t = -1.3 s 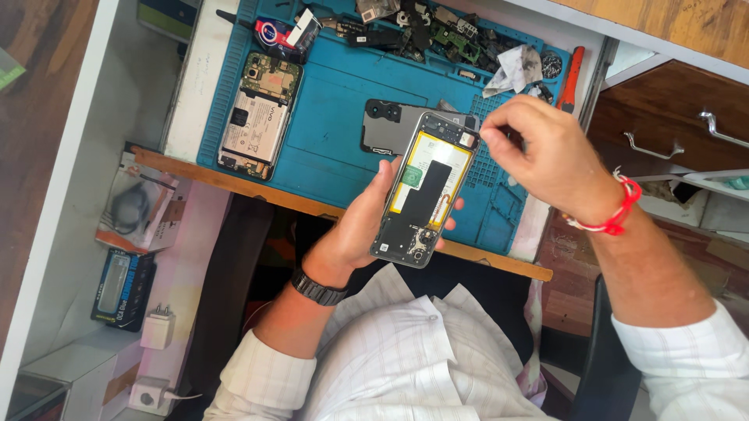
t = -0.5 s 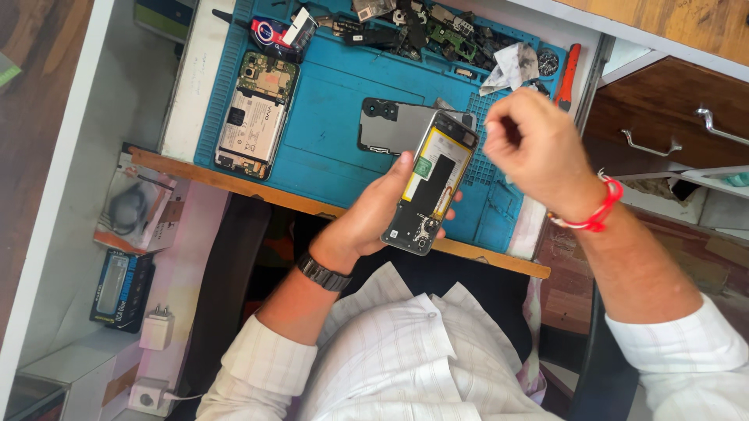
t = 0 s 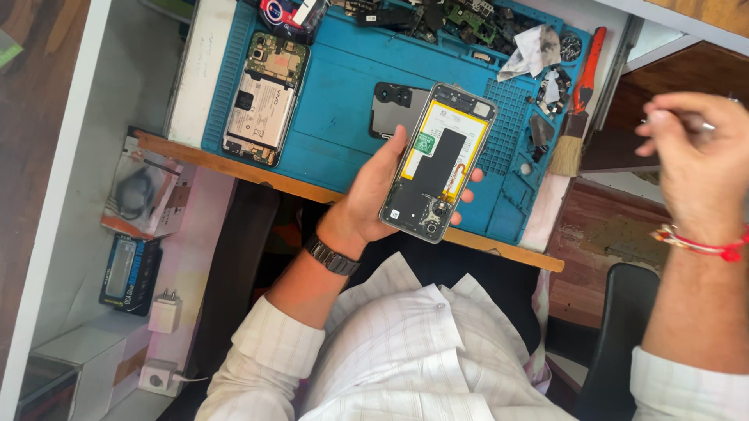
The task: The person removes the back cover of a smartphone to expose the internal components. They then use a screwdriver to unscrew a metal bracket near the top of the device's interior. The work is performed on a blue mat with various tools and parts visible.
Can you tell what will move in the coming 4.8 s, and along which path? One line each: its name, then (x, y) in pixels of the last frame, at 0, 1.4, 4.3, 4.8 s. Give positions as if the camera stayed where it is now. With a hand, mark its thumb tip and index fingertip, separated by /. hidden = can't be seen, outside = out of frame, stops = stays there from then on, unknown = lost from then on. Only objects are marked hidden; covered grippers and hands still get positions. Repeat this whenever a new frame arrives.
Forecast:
opened smartphone with yellow-edged battery: (438, 163) (425, 175) (428, 188) (432, 191)
left hand: (398, 123)/(467, 134) (395, 130)/(459, 139) (415, 131)/(469, 139) (420, 133)/(471, 152)

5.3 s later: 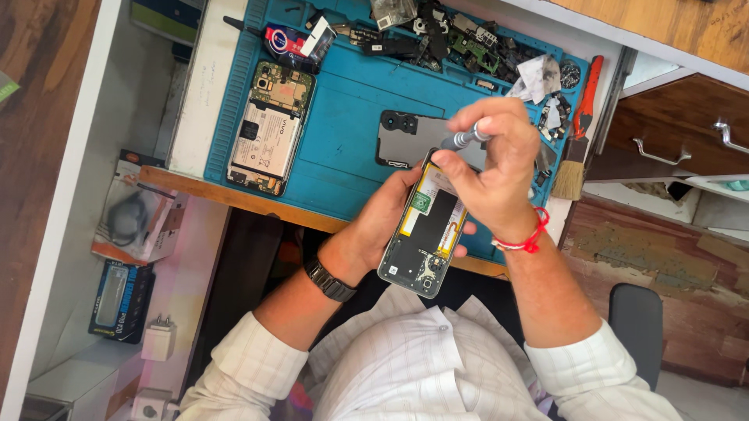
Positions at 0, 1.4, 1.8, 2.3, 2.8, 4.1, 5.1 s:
opened smartphone with yellow-edged battery: (426, 225) (448, 282) (450, 281) (432, 237) (431, 226) (431, 220) (432, 219)
silver precision screwdriver: (462, 138) (477, 200) (476, 197) (503, 127) (489, 119) (470, 130) (496, 119)
left hand: (418, 163)/(469, 182) (446, 227)/(486, 240) (446, 225)/(490, 246) (426, 178)/(475, 192) (422, 164)/(473, 185) (420, 157)/(471, 177) (423, 155)/(468, 169)
right hand: (441, 153)/(484, 123) (478, 210)/(497, 176) (469, 211)/(497, 169) (487, 133)/(494, 121) (469, 139)/(527, 77) (479, 135)/(492, 96) (480, 140)/(531, 84)

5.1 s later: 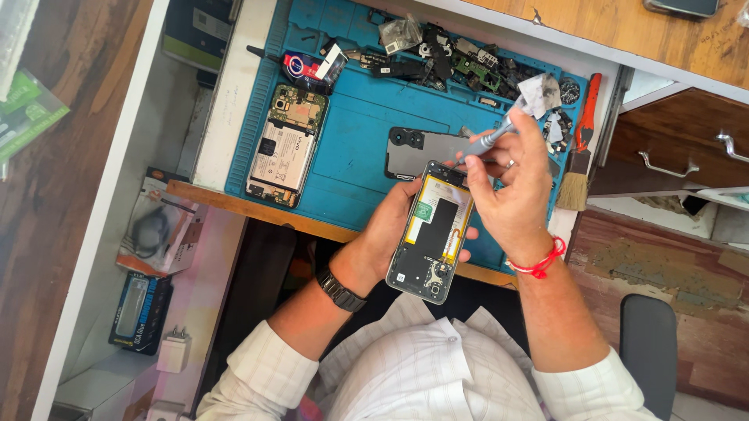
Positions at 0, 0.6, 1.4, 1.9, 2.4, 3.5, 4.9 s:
silver precision screwdriver: (486, 141) (463, 152) (471, 149) (501, 145) (489, 156) (486, 154) (469, 141)
left hand: (422, 174)/(463, 186) (422, 178)/(469, 191) (420, 177)/(458, 166) (423, 171)/(467, 171) (420, 175)/(460, 165) (421, 173)/(460, 164) (421, 173)/(466, 188)
right hand: (472, 160)/(514, 110) (470, 159)/(477, 129) (484, 155)/(499, 123) (487, 160)/(547, 119) (473, 165)/(507, 132) (494, 153)/(509, 129) (454, 162)/(508, 115)

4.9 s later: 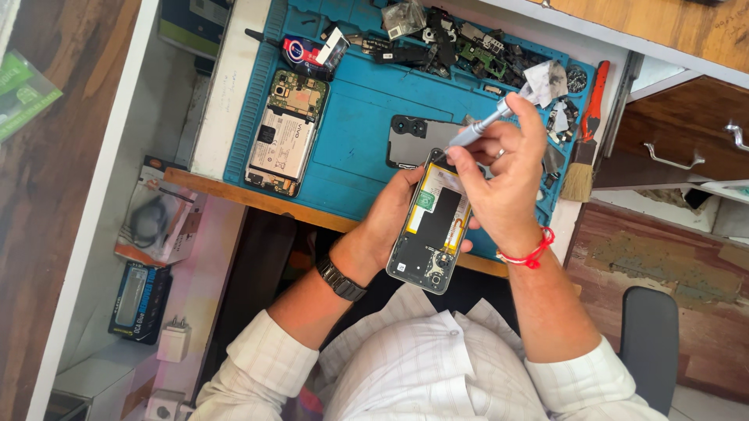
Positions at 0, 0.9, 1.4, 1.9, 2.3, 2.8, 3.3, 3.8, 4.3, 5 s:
silver precision screwdriver: (474, 131) (448, 133) (449, 135) (459, 129) (491, 126) (516, 134) (493, 145) (494, 144) (515, 139) (520, 154)
left hand: (423, 164)/(470, 180) (426, 165)/(468, 177) (422, 165)/(468, 174) (424, 164)/(470, 178) (424, 164)/(471, 178) (425, 163)/(467, 156) stops
right hand: (458, 152)/(515, 104) (449, 144)/(459, 109) (460, 139)/(471, 105) (462, 146)/(484, 98) (473, 146)/(534, 100) (495, 149)/(563, 112) (487, 159)/(526, 117) (496, 155)/(531, 115) (495, 156)/(559, 117) (509, 170)/(564, 134)

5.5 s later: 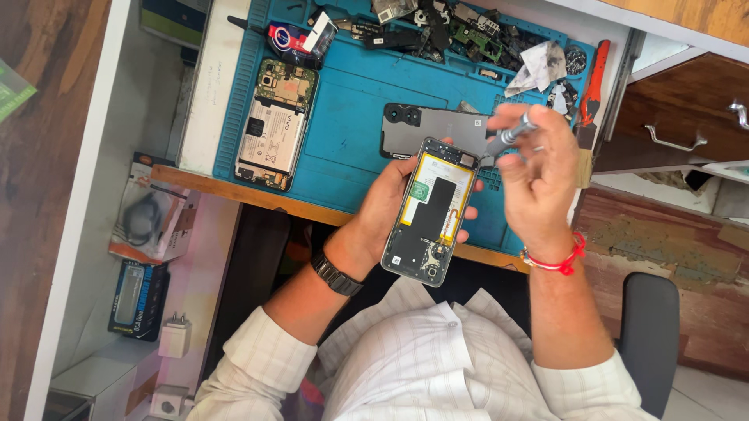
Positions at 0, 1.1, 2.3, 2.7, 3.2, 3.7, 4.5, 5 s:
opened smartphone with yellow-edged battery: (429, 212) (428, 208) (428, 209) (427, 208) (428, 210) (431, 209) (427, 204) (413, 194)
silver precision screwdriver: (503, 139) (502, 133) (515, 133) (498, 146) (498, 140) (511, 137) (530, 125) (453, 140)
left hand: (418, 154)/(458, 142) (412, 152)/(460, 149) (413, 152)/(459, 149) (414, 152)/(462, 153) (412, 152)/(456, 144) (416, 152)/(466, 158) (404, 150)/(444, 135) (398, 147)/(423, 119)
right hand: (509, 152)/(535, 112) (515, 141)/(539, 102) (496, 149)/(564, 105) (479, 157)/(523, 122) (501, 143)/(521, 111) (511, 145)/(545, 109) (509, 137)/(527, 110) (445, 147)/(452, 138)

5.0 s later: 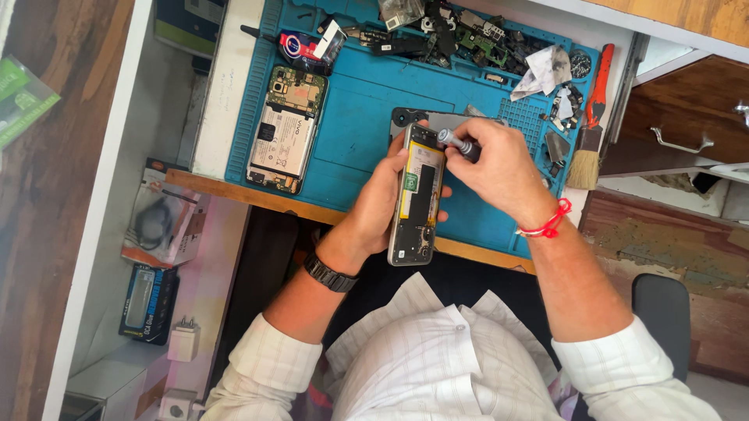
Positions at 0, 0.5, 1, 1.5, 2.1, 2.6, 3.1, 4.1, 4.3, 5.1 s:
silver precision screwdriver: (458, 143) (460, 141) (461, 131) (460, 136) (456, 145) (476, 126) (455, 131) (452, 144) (452, 139) (454, 126)
left hand: (403, 150)/(428, 122) (406, 153)/(426, 125) (406, 153)/(429, 125) (410, 153)/(434, 126) (412, 152)/(437, 128) (412, 152)/(435, 128) (414, 153)/(433, 129) stops
right hand: (449, 150)/(456, 141) (455, 149)/(462, 138) (453, 147)/(458, 135) (455, 149)/(462, 139) (452, 155)/(463, 141) (466, 142)/(469, 131) (448, 142)/(453, 130) (450, 153)/(460, 138) (447, 149)/(459, 135) (446, 141)/(455, 132)

